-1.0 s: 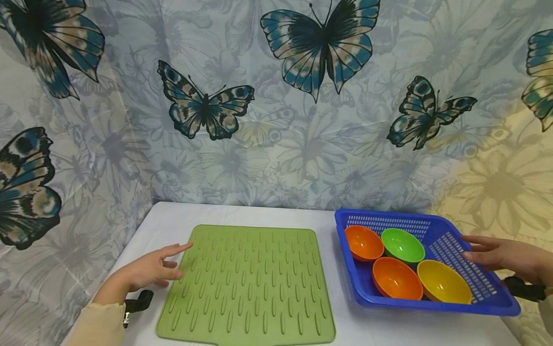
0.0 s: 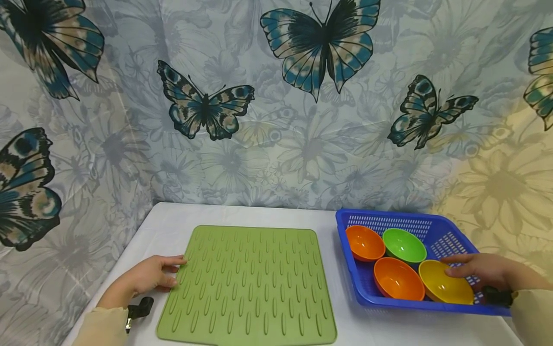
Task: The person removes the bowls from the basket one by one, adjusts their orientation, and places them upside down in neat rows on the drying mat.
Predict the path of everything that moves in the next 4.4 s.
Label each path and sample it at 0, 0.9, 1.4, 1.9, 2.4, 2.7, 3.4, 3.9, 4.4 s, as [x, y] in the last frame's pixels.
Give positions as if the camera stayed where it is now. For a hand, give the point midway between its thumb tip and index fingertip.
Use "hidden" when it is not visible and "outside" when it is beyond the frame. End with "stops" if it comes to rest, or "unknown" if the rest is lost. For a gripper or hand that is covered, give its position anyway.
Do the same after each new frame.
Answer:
yellow plastic bowl: [446, 283] [444, 283] [446, 282] [453, 274] [436, 250] [407, 241] [336, 239] [324, 241] [300, 251]
left hand: [189, 273] [187, 275] [186, 276] [186, 276] [187, 277] [188, 276] [187, 276] [236, 238] [279, 243]
right hand: [454, 267] [461, 279] [471, 281] [477, 274] [462, 254] [432, 243] [361, 235] [348, 238] [325, 248]

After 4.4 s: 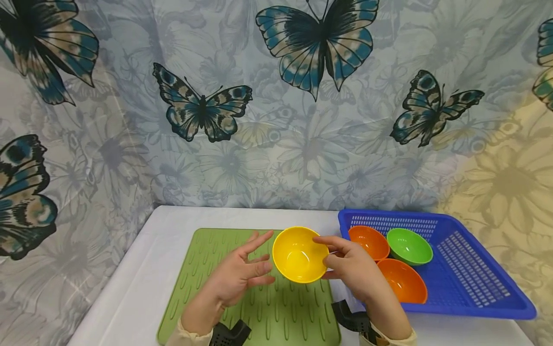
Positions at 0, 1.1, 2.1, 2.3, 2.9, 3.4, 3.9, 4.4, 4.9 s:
yellow plastic bowl: [300, 255] [291, 256] [284, 247] [287, 246] [296, 268] [299, 276] [297, 269] [294, 259] [289, 260]
left hand: [278, 247] [282, 247] [282, 259] [288, 272] [295, 298] [303, 312] [300, 301] [296, 261] [295, 262]
right hand: [327, 251] [316, 249] [338, 226] [338, 226] [322, 243] [318, 254] [315, 250] [309, 245] [301, 249]

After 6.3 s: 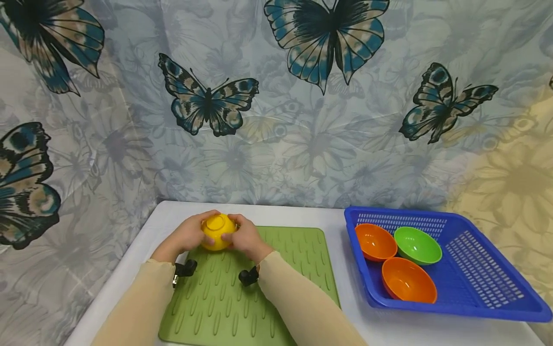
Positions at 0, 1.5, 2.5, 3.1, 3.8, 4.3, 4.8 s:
orange plastic bowl: [409, 282] [409, 282] [409, 282] [409, 282] [409, 282] [409, 282] [421, 292]
right hand: [229, 226] [228, 230] [309, 176] [442, 182] [434, 258] [420, 272] [429, 280]

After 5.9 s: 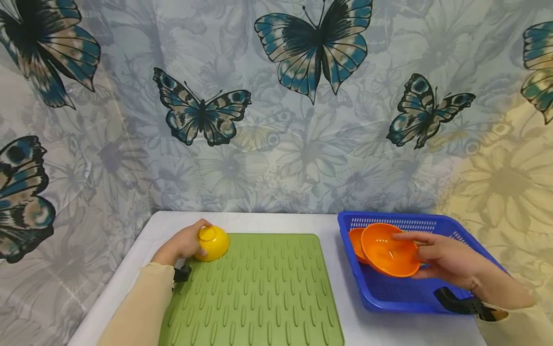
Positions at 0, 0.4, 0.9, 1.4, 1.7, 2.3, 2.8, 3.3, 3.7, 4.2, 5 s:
orange plastic bowl: [391, 250] [351, 255] [319, 255] [310, 258] [302, 261] [296, 267] [285, 257] [291, 256] [295, 262] [301, 280] [296, 269]
left hand: [214, 241] [214, 242] [215, 239] [269, 237] [281, 251] [284, 256] [280, 254] [289, 272] [287, 285] [298, 309] [298, 269]
right hand: [409, 247] [366, 249] [334, 253] [326, 255] [319, 256] [313, 257] [327, 236] [335, 233] [329, 238] [322, 255] [311, 249]

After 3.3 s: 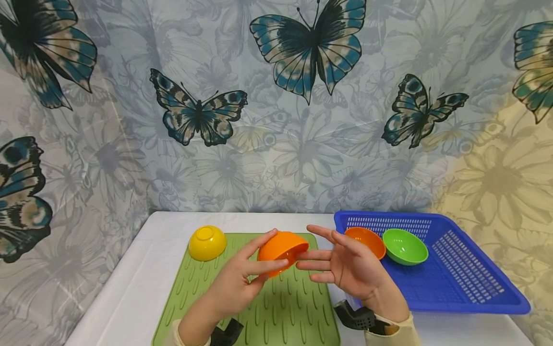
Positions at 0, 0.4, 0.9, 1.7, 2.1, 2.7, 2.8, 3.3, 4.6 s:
orange plastic bowl: [283, 253] [286, 258] [292, 274] [288, 265] [278, 265] [291, 254] [295, 250] [298, 247] [300, 247]
left hand: [284, 270] [282, 283] [293, 307] [293, 267] [285, 264] [296, 250] [299, 248] [302, 243] [303, 244]
right hand: [329, 232] [324, 236] [316, 253] [306, 248] [294, 254] [307, 248] [309, 246] [316, 243] [319, 248]

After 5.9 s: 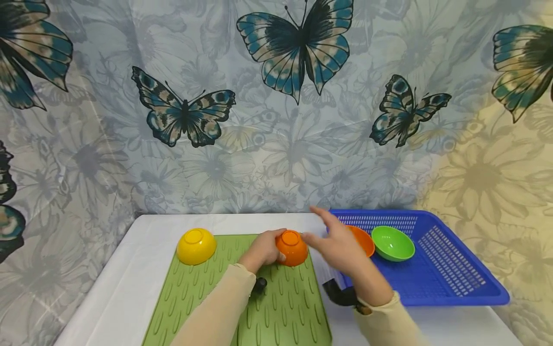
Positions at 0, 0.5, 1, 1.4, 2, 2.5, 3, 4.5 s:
green plastic bowl: [393, 243] [393, 243] [393, 243] [393, 244] [409, 240] [399, 228] [384, 227] [286, 261]
right hand: [314, 219] [416, 205] [412, 236] [408, 247] [429, 243] [420, 228] [403, 224] [308, 252]

